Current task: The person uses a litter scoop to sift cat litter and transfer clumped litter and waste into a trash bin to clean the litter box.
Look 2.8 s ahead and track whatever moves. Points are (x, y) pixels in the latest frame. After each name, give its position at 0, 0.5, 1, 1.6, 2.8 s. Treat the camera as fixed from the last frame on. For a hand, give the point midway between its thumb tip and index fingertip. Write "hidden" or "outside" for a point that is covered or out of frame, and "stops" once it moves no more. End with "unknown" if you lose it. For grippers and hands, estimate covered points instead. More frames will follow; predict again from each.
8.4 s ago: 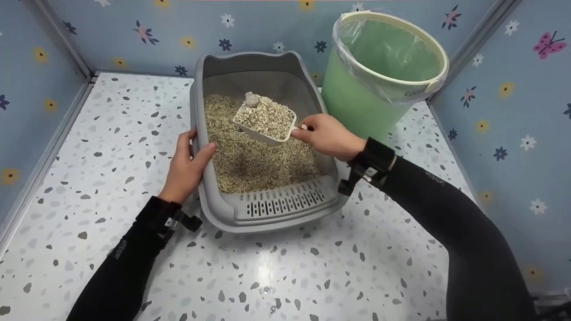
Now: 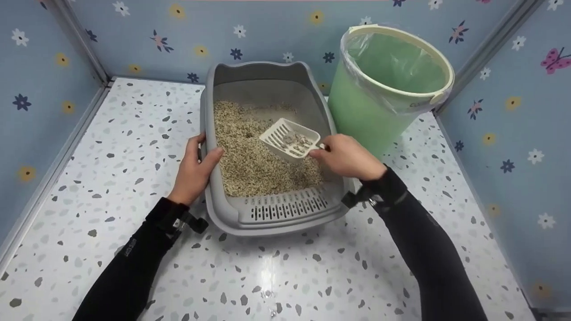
beige slotted litter scoop: hidden (291, 136) (294, 136) (298, 135) (397, 47)
clumps of cat litter: hidden (292, 136) (294, 135) (296, 134) (393, 48)

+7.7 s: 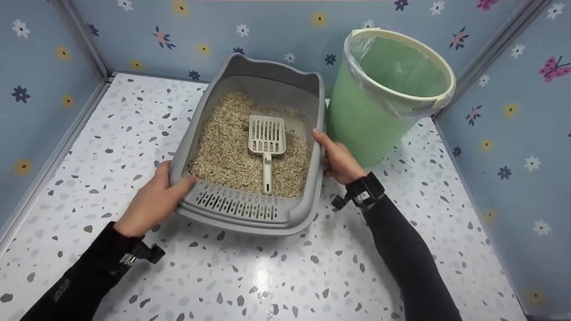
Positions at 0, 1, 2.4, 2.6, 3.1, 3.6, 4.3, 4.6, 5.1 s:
gray plastic litter box: (253, 147) (233, 148) (240, 140) (241, 141) (246, 137) (244, 137) (241, 143) (243, 148) (245, 148)
left hand: (180, 164) (142, 161) (153, 136) (158, 156) (156, 142) (150, 155) (165, 146) (162, 132) (187, 155)
right hand: (306, 138) (310, 121) (330, 133) (330, 124) (332, 142) (323, 141) (318, 141) (319, 162) (324, 143)

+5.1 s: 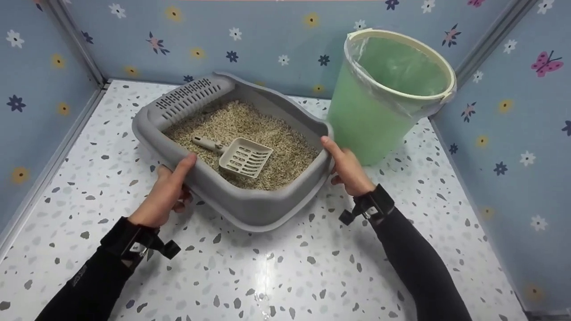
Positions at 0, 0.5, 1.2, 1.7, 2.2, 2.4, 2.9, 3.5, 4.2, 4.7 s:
gray plastic litter box: (238, 151) (246, 152) (260, 154) stops
beige slotted litter scoop: (241, 156) (241, 156) (241, 156) (241, 156) (241, 156) (241, 156) (249, 151) (239, 140) (236, 93) (239, 94)
left hand: (181, 158) (179, 139) (191, 134) (197, 132) stops
right hand: (318, 144) (317, 157) (320, 161) (324, 165) (266, 119) (251, 118) (242, 129) (253, 122) (273, 94) (271, 97)

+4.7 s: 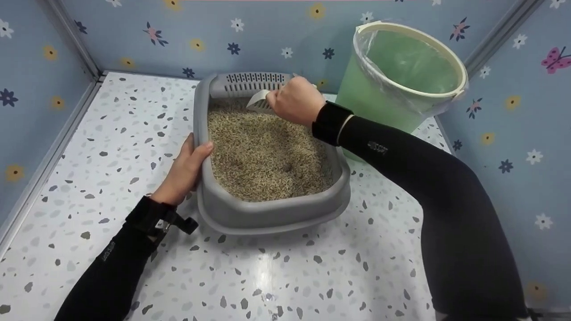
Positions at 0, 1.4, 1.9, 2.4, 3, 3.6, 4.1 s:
beige slotted litter scoop: (261, 102) (250, 110) (260, 106) (275, 107) (283, 113) (286, 119) (293, 120)
right hand: (278, 93) (264, 106) (274, 108) (292, 110) (300, 98) (295, 103) (302, 100)

